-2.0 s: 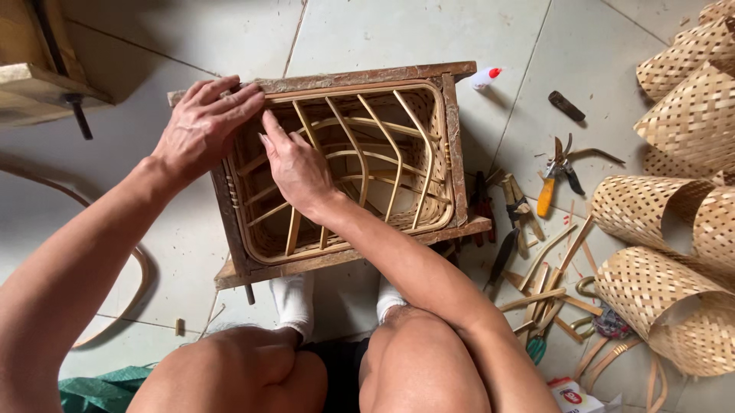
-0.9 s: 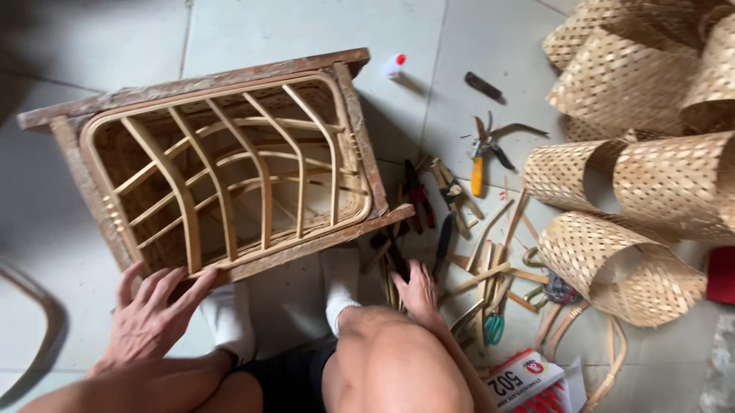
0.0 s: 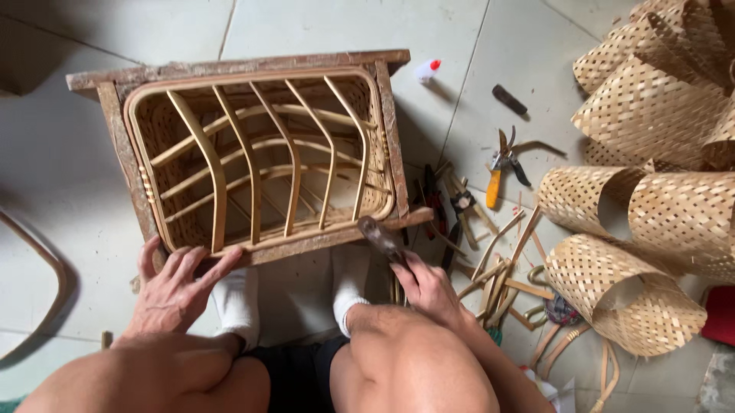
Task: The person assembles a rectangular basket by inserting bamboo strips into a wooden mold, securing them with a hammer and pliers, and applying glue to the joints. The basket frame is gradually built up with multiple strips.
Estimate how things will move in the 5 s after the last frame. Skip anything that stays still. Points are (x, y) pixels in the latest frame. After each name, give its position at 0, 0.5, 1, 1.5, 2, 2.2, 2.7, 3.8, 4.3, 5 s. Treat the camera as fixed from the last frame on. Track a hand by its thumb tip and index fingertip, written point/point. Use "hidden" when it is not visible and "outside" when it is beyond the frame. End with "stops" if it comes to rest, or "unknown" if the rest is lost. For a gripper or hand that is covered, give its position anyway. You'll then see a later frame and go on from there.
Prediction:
wooden mold with bamboo basket: (257, 161) (254, 165) (253, 161) (248, 160) (233, 152) (230, 156) (240, 161) stops
ball-peen hammer: (402, 259) (401, 262) (297, 268) (187, 265) (140, 188) (154, 173) (204, 96) (283, 77) (346, 76) (343, 89)
left hand: (200, 287)/(240, 249) (217, 302)/(219, 254) (170, 255)/(148, 222) (88, 247)/(139, 227) (95, 242)/(139, 225) (75, 214)/(100, 201) (142, 34)/(138, 91) (221, 18)/(202, 74) (234, 28)/(210, 79) (247, 25)/(250, 59)
right hand: (401, 269)/(402, 256) (405, 271)/(405, 254) (306, 281)/(298, 259) (196, 279)/(189, 260) (152, 195)/(167, 191) (173, 185)/(168, 174) (225, 112)/(218, 100) (304, 98)/(296, 86) (350, 91)/(352, 100) (345, 105)/(345, 114)

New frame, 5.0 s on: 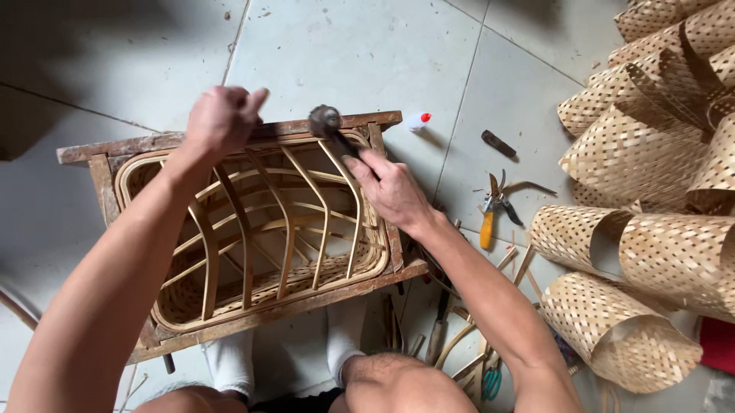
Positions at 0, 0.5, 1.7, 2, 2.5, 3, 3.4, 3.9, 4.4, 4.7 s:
wooden mold with bamboo basket: (250, 229) (253, 225) (253, 228) (234, 176) (224, 171) (290, 172) (292, 176) (296, 179) (288, 173) (283, 174)
ball-peen hammer: (354, 156) (425, 204) (395, 312) (423, 253) (405, 140) (412, 274) (417, 187) (421, 137) (367, 96) (338, 91)
left hand: (256, 89)/(257, 118) (223, 348)/(215, 313) (217, 336)/(216, 304) (131, 266)/(61, 224) (186, 236)/(156, 213) (199, 145)/(182, 119) (206, 254)/(187, 220) (211, 255)/(192, 223) stops
right hand: (352, 164)/(350, 169) (416, 195)/(404, 190) (392, 323)/(390, 296) (402, 262)/(401, 242) (392, 141)/(397, 141) (396, 268)/(393, 263) (405, 163)/(397, 165) (407, 101)/(402, 116) (344, 65)/(345, 80) (313, 60)/(317, 79)

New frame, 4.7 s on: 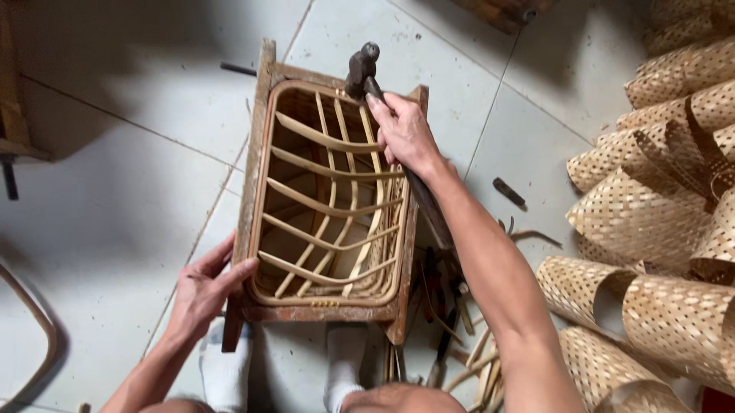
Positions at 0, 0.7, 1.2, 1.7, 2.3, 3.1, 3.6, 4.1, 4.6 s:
wooden mold with bamboo basket: (330, 195) (329, 195) (327, 184) (322, 202) (316, 210) (318, 199) (319, 201) (318, 189) (294, 173)
ball-peen hammer: (388, 126) (334, 114) (267, 238) (387, 380) (355, 368) (438, 323) (449, 222) (457, 284) (416, 379)
left hand: (251, 263)/(239, 230) (249, 265)/(237, 234) (214, 294)/(227, 273) (249, 332)/(266, 304) (245, 337)/(277, 310) (271, 329)/(282, 293) (269, 328)/(283, 289) (259, 323)/(278, 281) (229, 316)/(221, 283)
right hand: (370, 98)/(370, 114) (311, 84)/(310, 102) (268, 241)/(259, 214) (389, 380)/(384, 348) (354, 369)/(347, 331) (419, 304)/(416, 296) (436, 205)/(423, 202) (445, 265)/(439, 263) (405, 378)/(407, 371)

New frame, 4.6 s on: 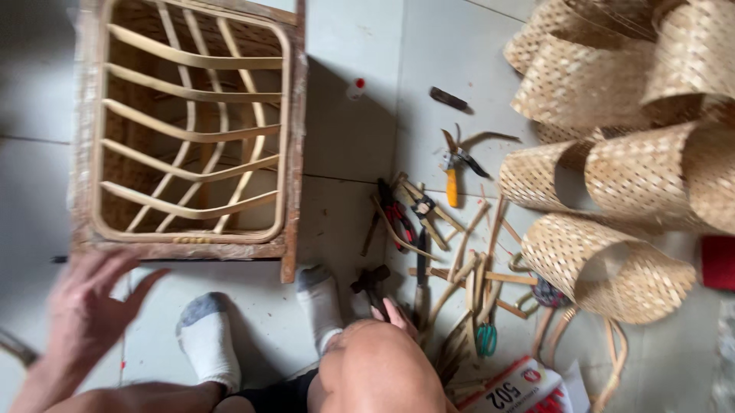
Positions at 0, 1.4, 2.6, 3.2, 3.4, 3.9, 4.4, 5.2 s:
wooden mold with bamboo basket: (193, 124) (205, 132) (204, 129) (195, 130) (198, 132) (211, 128) (208, 129) (199, 133)
ball-peen hammer: (378, 303) (366, 293) stops
red-handled pliers: (394, 213) (446, 211) (261, 231) (280, 231) (276, 234) (229, 227) (205, 229) (194, 228)
left hand: (163, 279)/(147, 250) (207, 247)/(215, 275) (206, 246)/(220, 262) (223, 249)/(234, 259) (223, 248)/(234, 260) (161, 247)/(179, 262) (173, 243)/(175, 270) (164, 254)/(178, 267)
right hand: (375, 309)/(379, 303) (435, 229)/(434, 214) (296, 231)/(293, 226) (320, 227)/(310, 222) (318, 228)/(315, 225) (279, 234)/(265, 223) (251, 235)/(248, 209) (241, 226)/(246, 212)

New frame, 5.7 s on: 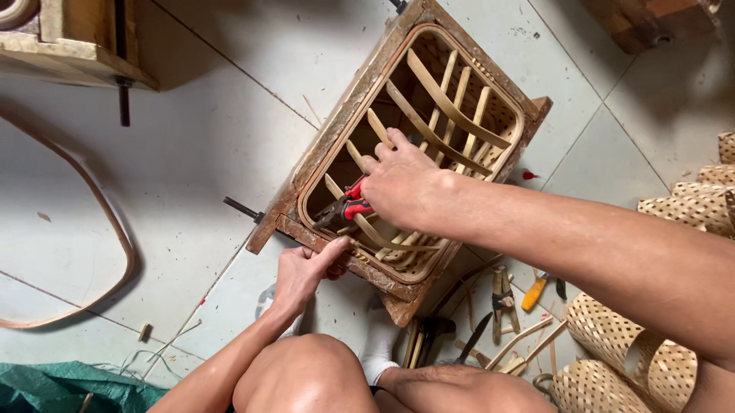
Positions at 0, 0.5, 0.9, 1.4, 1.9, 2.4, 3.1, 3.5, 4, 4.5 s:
ball-peen hammer: (430, 341) (430, 341) (430, 341) (430, 341) (430, 341) (430, 341) (430, 341) (430, 341) (430, 335) (467, 349)
red-handled pliers: (350, 205) (336, 203) (331, 217) (446, 267) (397, 257) (390, 263) (498, 255) (466, 234) stops
left hand: (341, 242)/(341, 258) (342, 247)/(340, 265) (342, 247)/(341, 263) (314, 235)/(321, 251) (318, 235)/(314, 251) (319, 229)/(318, 247) (296, 208)/(286, 183) (302, 221)/(293, 197) (304, 216)/(293, 192) (264, 193)/(283, 189)
right hand: (394, 201)/(391, 190) (382, 201)/(379, 183) (372, 216)/(385, 198) (466, 279)/(453, 256) (420, 272)/(431, 255) (418, 264)/(420, 251) (474, 254)/(467, 269) (444, 277)/(456, 261) (443, 327)/(450, 313) (464, 350)/(461, 337)

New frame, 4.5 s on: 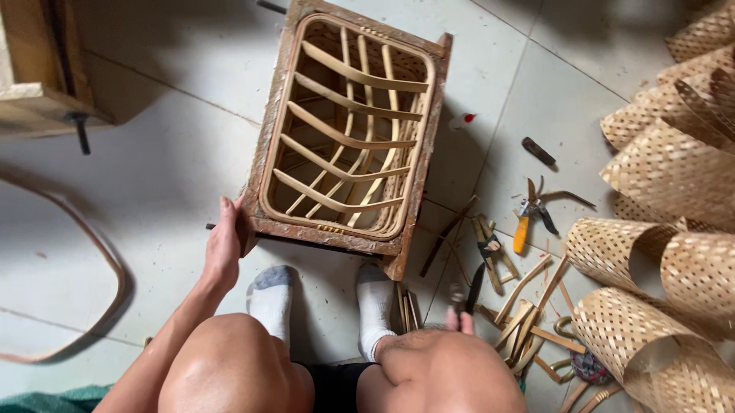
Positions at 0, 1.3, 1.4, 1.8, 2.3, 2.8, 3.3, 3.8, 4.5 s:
wooden mold with bamboo basket: (348, 128) (348, 129) (346, 127) (355, 125) (343, 125) (346, 130) (350, 132) (349, 131) (352, 148)
ball-peen hammer: (458, 310) (311, 231) (307, 231) (277, 196) (372, 266) (438, 285) (438, 261) (417, 276) (479, 164)
left hand: (222, 200)/(246, 196) (194, 209)/(245, 201) (196, 205)/(244, 197) (198, 208)/(246, 201) (210, 205)/(236, 195) (292, 251)/(296, 208) (292, 246)/(303, 211) (293, 246)/(302, 211) (293, 255)/(282, 216)
right hand: (456, 312)/(453, 302) (307, 238)/(294, 213) (299, 239)/(289, 211) (271, 207)/(263, 183) (368, 274)/(362, 246) (426, 283)/(428, 265) (425, 257)/(425, 240) (406, 282)/(409, 257) (463, 123)/(458, 145)

